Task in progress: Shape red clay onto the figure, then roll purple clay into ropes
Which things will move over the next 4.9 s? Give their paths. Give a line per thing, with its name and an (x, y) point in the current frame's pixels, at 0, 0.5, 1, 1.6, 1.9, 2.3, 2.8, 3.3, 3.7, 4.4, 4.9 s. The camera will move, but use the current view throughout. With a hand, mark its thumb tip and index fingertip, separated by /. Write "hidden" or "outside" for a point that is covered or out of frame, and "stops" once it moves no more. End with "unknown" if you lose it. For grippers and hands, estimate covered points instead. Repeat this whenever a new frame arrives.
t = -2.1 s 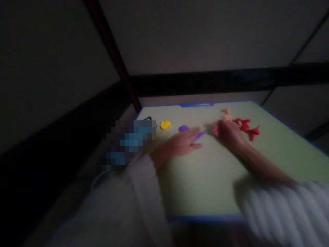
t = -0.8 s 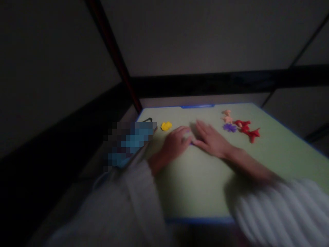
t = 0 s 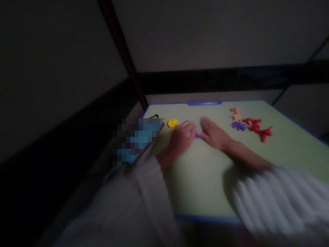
purple clay rope: (198, 136) (207, 148) (207, 147) (205, 138) (209, 153) (201, 135) (216, 159) (220, 162) (222, 154) (226, 143) hidden
left hand: (194, 129)/(197, 131) (195, 130)/(199, 133) (195, 130)/(199, 133) (195, 129)/(198, 133) (195, 130)/(198, 133) (195, 130)/(198, 133) (200, 134)/(203, 132) (230, 177)/(234, 154) (234, 186)/(236, 155) (227, 172)/(227, 145) (222, 175)/(230, 150)
right hand: (196, 135)/(199, 122) (210, 166)/(208, 140) (212, 164)/(209, 139) (202, 142)/(202, 127) (218, 183)/(213, 151) (202, 138)/(205, 124) (234, 155)/(234, 129) (248, 144)/(243, 127) (250, 143)/(243, 128) (248, 143)/(240, 133) (248, 149)/(237, 148)

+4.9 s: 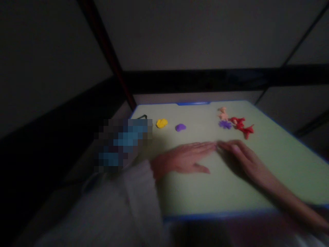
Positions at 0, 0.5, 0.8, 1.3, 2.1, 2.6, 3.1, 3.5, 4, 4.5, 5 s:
purple clay rope: hidden hidden hidden hidden (210, 137) (204, 133) (204, 131) (202, 135) (199, 141) (207, 153) (207, 155)
left hand: (209, 173)/(217, 148) (209, 173)/(215, 150) (210, 176)/(216, 148) (210, 171)/(214, 145) (205, 157)/(209, 138) (203, 156)/(206, 137) (204, 155)/(204, 135) (204, 153)/(208, 131) (209, 163)/(210, 141) (198, 146)/(202, 141) (196, 144)/(202, 143)
right hand: (232, 147)/(223, 146) (226, 147)/(219, 148) (232, 143)/(226, 143) (236, 141)/(231, 141) (238, 141)/(231, 141) (236, 141)/(230, 141) (235, 142)/(229, 142) (236, 141)/(229, 142) (235, 141)/(229, 142) (226, 148)/(222, 143) (224, 151)/(219, 140)

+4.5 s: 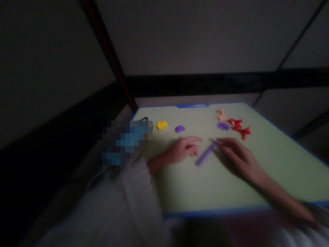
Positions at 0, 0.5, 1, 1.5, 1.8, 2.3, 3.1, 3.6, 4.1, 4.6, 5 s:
purple clay rope: (206, 154) (206, 156) (195, 141) (197, 141) (197, 132) (199, 133) (199, 133) (192, 136) (191, 142) (184, 141) (192, 135)
left hand: (197, 147)/(201, 142) (195, 145)/(200, 144) (208, 172)/(206, 147) (189, 149)/(198, 133) (201, 153)/(201, 136) (200, 155)/(198, 134) (202, 151)/(200, 132) (196, 140)/(196, 127) (180, 125)/(184, 122) (184, 126)/(188, 122) (192, 141)/(191, 131)
right hand: (224, 148)/(220, 144) (221, 151)/(217, 141) (226, 147)/(224, 141) (225, 149)/(223, 145) (224, 149)/(221, 147) (223, 151)/(220, 148) (222, 152)/(218, 150) (223, 150)/(217, 147) (187, 146)/(184, 131) (183, 142)/(180, 127) (216, 124)/(213, 118)

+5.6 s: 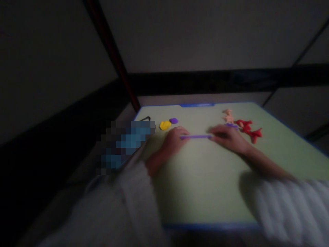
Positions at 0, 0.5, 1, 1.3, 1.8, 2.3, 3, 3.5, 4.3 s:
purple clay rope: (195, 137) (197, 135) (199, 154) (198, 152) (194, 153) (192, 154) stops
left hand: (187, 139)/(190, 137) (194, 142)/(196, 137) (205, 143)/(210, 146) (201, 139)/(207, 145) (199, 136)/(202, 142) (201, 139)/(203, 147) stops
right hand: (211, 139)/(208, 135) (209, 134)/(209, 137) (206, 133)/(209, 141) (205, 134)/(202, 132) (205, 141)/(198, 137) (205, 142)/(201, 140) (206, 144)/(198, 139) stops

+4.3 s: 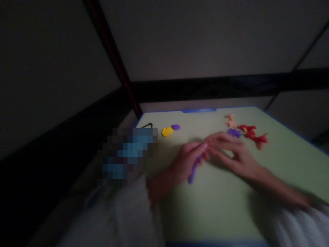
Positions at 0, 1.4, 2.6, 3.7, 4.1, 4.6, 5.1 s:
purple clay rope: (196, 163) (197, 149) (193, 146) (201, 155) (202, 154) (197, 152) (199, 153)
left hand: (206, 145)/(208, 154) (193, 133)/(199, 139) (180, 132)/(183, 133) (224, 191)/(211, 155) (222, 186)/(210, 152) (236, 190)/(223, 152) (238, 189)/(227, 154)
right hand: (212, 152)/(202, 148) (199, 165)/(204, 155) (188, 158)/(193, 138) (225, 137)/(222, 128) (230, 133)/(225, 125) stops

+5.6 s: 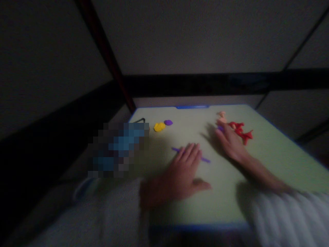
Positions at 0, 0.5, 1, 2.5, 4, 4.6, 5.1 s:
purple clay rope: (191, 154) (192, 151) (191, 151) (200, 141) (190, 138) (200, 138) (195, 168)
left hand: (210, 187)/(203, 152) (192, 157)/(191, 134) (192, 167)/(194, 141) (204, 148)/(204, 146) (186, 137)/(186, 134) (193, 146)/(194, 140) (201, 150)/(206, 155)
right hand: (216, 131)/(215, 123) (208, 140)/(209, 143) (201, 151)/(205, 152) (196, 157)/(195, 157) (202, 143)/(202, 142) (212, 132)/(211, 133) (204, 144)/(203, 147)

